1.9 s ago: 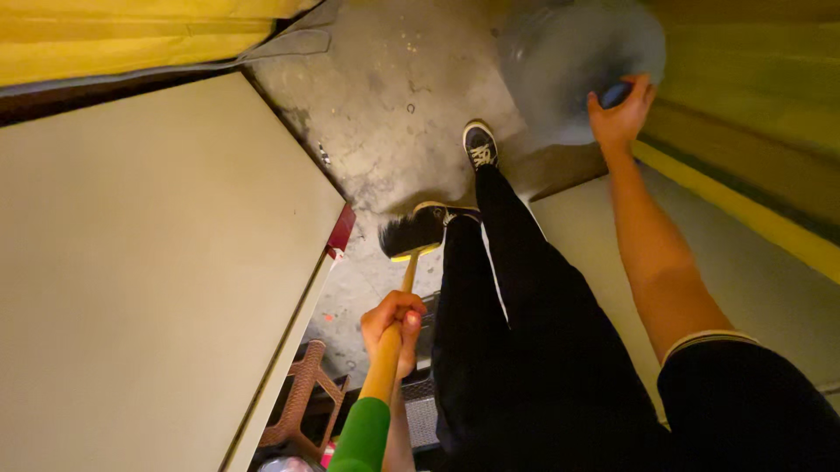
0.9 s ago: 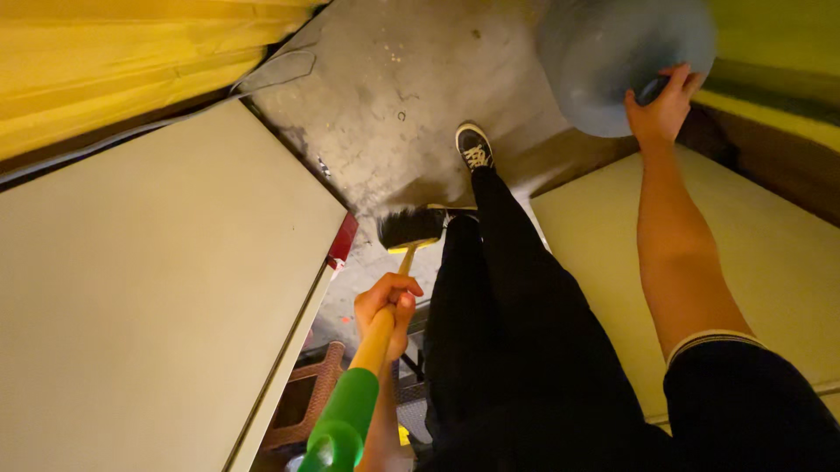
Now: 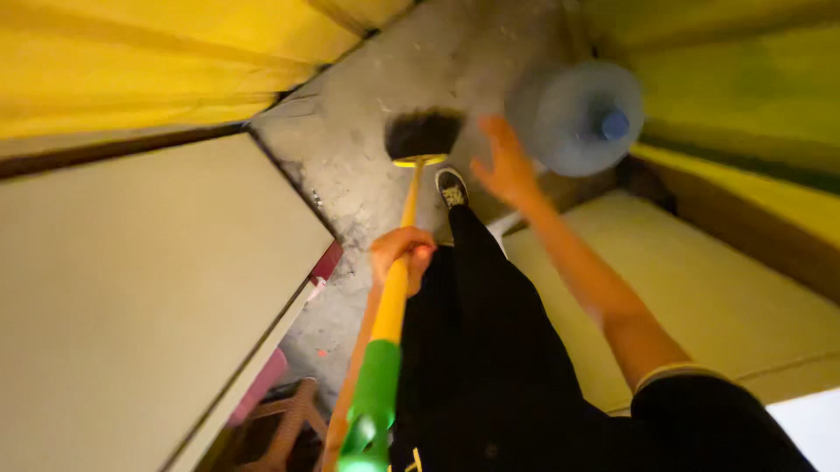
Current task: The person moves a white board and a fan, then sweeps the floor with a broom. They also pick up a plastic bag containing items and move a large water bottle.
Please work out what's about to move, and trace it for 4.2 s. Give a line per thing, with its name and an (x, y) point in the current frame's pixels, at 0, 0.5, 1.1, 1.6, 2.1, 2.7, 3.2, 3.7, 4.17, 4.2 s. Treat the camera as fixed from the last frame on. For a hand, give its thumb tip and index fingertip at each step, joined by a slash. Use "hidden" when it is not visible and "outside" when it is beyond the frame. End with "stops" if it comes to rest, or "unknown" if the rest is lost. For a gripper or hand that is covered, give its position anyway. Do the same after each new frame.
broom with yellow handle and green grip: (402, 256) (371, 364) outside (307, 410) (303, 404) outside (319, 440) (329, 464) (320, 441) (321, 444)
left hand: (428, 247)/(427, 248) outside/(343, 468) outside outside outside (391, 451)/(396, 443) (368, 466)/(369, 465) outside outside outside
right hand: (479, 164)/(489, 124) (396, 308)/(389, 301) (342, 432)/(351, 427) (317, 408)/(318, 398) (310, 387)/(301, 375) (327, 452)/(323, 450) (305, 417)/(299, 417) (324, 442)/(319, 442) (321, 419)/(313, 413) (323, 421)/(314, 416)

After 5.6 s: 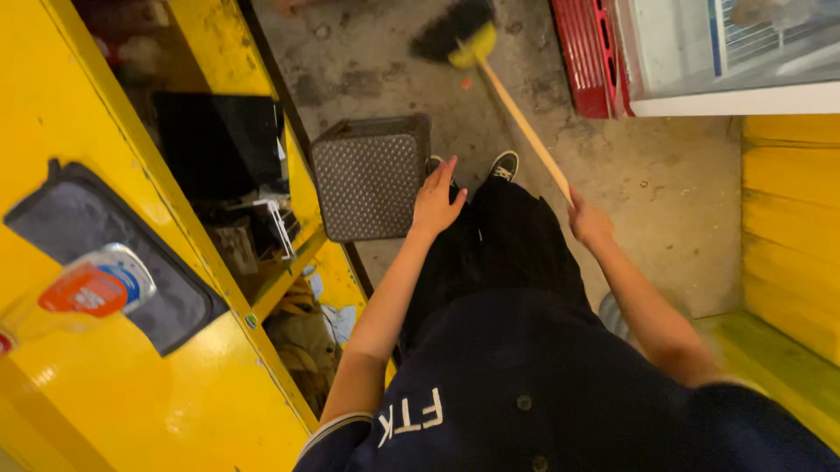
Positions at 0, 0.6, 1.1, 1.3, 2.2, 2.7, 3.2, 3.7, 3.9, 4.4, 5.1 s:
broom with yellow handle and green grip: (525, 128) (523, 69) (556, 190) (570, 128) outside outside outside outside outside outside outside
left hand: (464, 189)/(453, 153) (466, 173)/(460, 137) (472, 178)/(473, 149) (550, 197)/(587, 164) outside outside outside outside outside outside outside
right hand: (569, 205)/(572, 182) (540, 136)/(547, 117) (573, 243)/(580, 223) (594, 198)/(599, 173) outside outside outside outside outside outside outside

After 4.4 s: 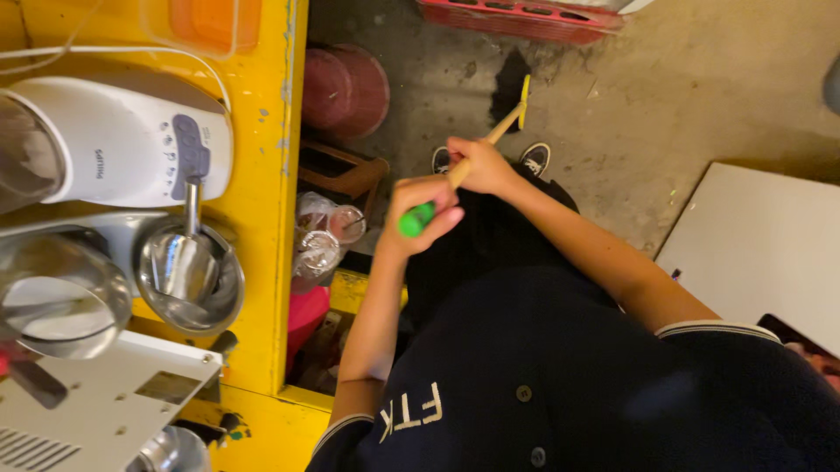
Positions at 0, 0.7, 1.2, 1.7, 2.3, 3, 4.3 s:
broom with yellow handle and green grip: (486, 142) (478, 145) (459, 133) (667, 144) (796, 152) (736, 132) (749, 263)
left hand: (461, 213)/(434, 213) (442, 195)/(420, 192) (463, 191)/(437, 187) (657, 213)/(631, 200) outside outside/(820, 77) outside/(808, 236)
right hand: (446, 172)/(460, 162) (443, 160)/(455, 154) (421, 152)/(435, 144) (587, 147)/(602, 147) (696, 105)/(704, 121) (666, 86)/(667, 101) (699, 201)/(702, 214)

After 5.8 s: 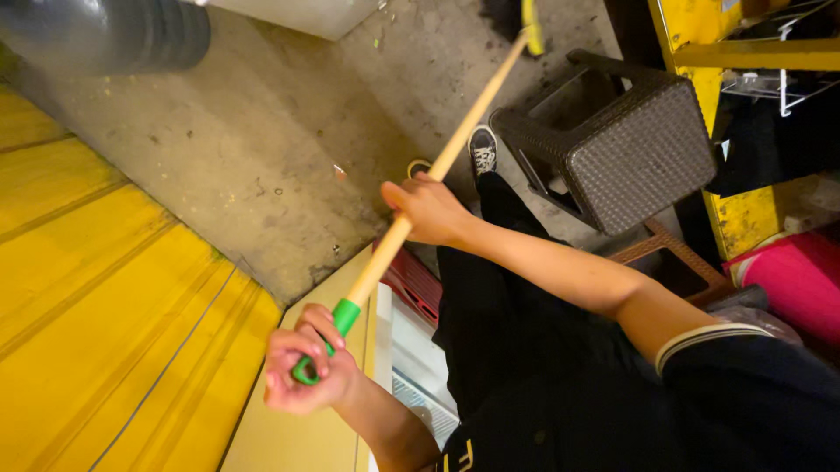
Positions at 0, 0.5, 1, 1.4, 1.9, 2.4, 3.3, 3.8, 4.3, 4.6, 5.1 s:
broom with yellow handle and green grip: (444, 164) (500, 100) (443, 223) (412, 214) (442, 263) (361, 285) (186, 145) (154, 234) (157, 139) (196, 297) (475, 431)
left hand: (276, 365)/(320, 346) (395, 230)/(416, 235) outside/(367, 452) (331, 396)/(362, 384) outside (362, 446)/(392, 413) (193, 311)/(210, 291) outside/(127, 445) (182, 360)/(209, 336) outside/(196, 422) outside
right hand: (402, 216)/(404, 203) (468, 151)/(465, 132) (413, 267)/(416, 248) (395, 253)/(391, 239) (420, 281)/(413, 264) (359, 294)/(354, 286) (242, 151)/(216, 149) (255, 235)/(239, 239) (261, 181)/(246, 175) (271, 284)/(265, 283) (554, 375)/(533, 371)

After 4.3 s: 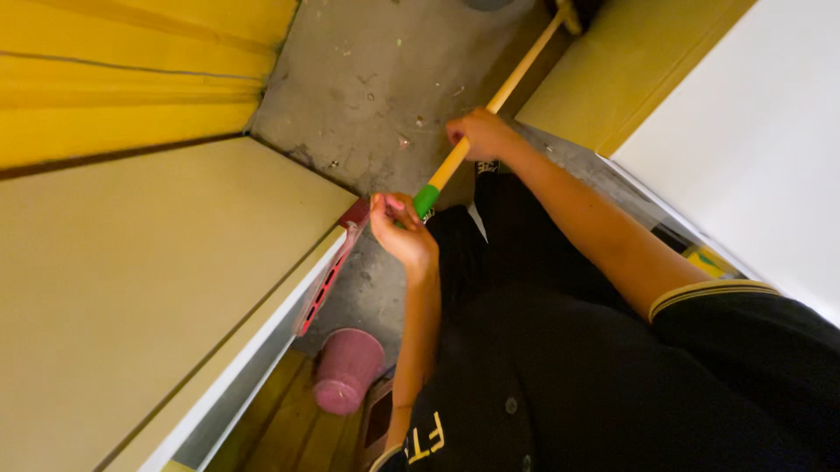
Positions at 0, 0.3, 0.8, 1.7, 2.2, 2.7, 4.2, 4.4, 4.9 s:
broom with yellow handle and green grip: (488, 113) (399, 181) (393, 399) (418, 432) (404, 364) (440, 385) (282, 266) (279, 219) (222, 252)
left hand: (365, 200)/(388, 211) (344, 264)/(368, 256) outside outside (427, 443)/(436, 443) outside (270, 422)/(291, 375) (295, 307)/(305, 299) (172, 439)/(215, 371)
right hand: (451, 156)/(452, 144) (381, 194)/(381, 190) (422, 414)/(414, 400) (451, 418)/(445, 413) (434, 343)/(429, 336) (476, 357)/(472, 351) (321, 267)/(322, 260) (316, 235)/(317, 227) (264, 259)/(275, 248)

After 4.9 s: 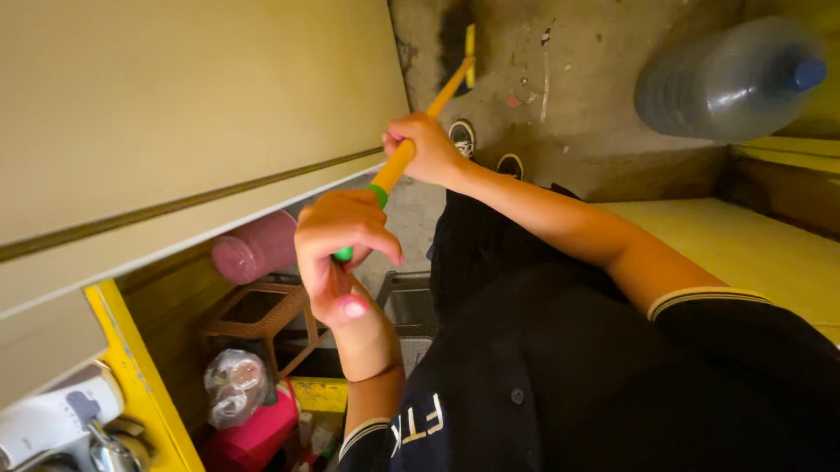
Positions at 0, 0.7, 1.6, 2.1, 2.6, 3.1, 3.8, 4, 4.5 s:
broom with yellow handle and green grip: (423, 128) (461, 43) (401, 68) (443, 64) (451, 119) (512, 310) (525, 292) (532, 283) (505, 390)
left hand: (363, 288)/(393, 245) (396, 124)/(410, 114) (321, 178)/(340, 165) (446, 126)/(439, 122) (269, 233)/(323, 233) (503, 288)/(499, 287) (509, 344)/(492, 326) (515, 366)/(499, 340) (519, 359)/(500, 354)
right hand: (389, 142)/(407, 144) (429, 64)/(444, 72) (379, 108)/(386, 107) (426, 83)/(439, 87) (411, 136)/(433, 145) (485, 281)/(490, 279) (485, 236)/(492, 242) (478, 217)/(484, 220) (484, 333)/(486, 336)

